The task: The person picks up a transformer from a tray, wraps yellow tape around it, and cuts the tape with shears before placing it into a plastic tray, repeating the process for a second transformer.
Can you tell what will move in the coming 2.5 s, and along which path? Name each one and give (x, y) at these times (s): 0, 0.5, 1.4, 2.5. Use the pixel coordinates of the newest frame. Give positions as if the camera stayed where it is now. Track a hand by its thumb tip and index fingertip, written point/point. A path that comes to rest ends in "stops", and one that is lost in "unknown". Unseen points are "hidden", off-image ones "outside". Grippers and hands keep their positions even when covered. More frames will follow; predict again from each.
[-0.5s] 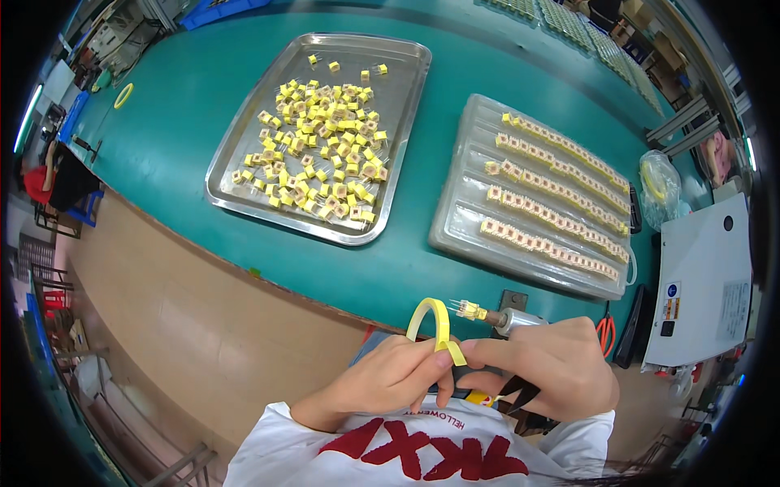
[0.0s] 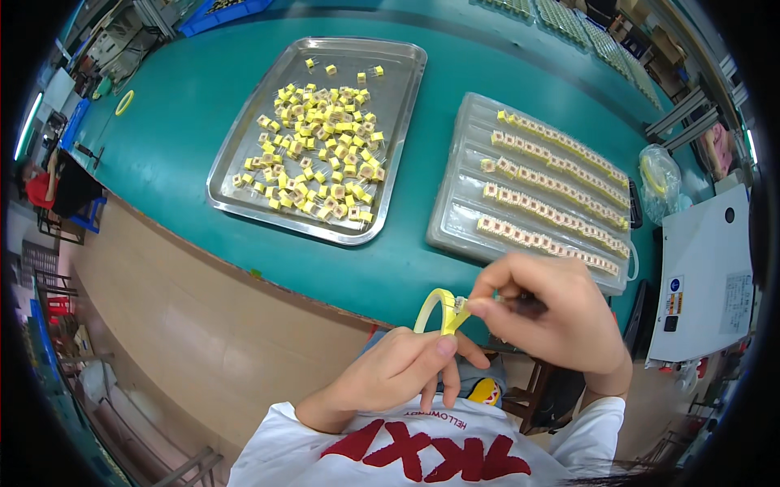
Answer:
small yellow transformer with pins: (462, 306) (460, 312) (455, 322) (452, 309)
black thread shears: (524, 302) (508, 266) (517, 301) hidden
left hand: (447, 337)/(476, 360) (447, 331)/(472, 360) (448, 333)/(469, 353) (447, 350)/(447, 356)
right hand: (482, 309)/(489, 301) (478, 296)/(484, 289) (494, 311)/(484, 295) (602, 304)/(587, 287)

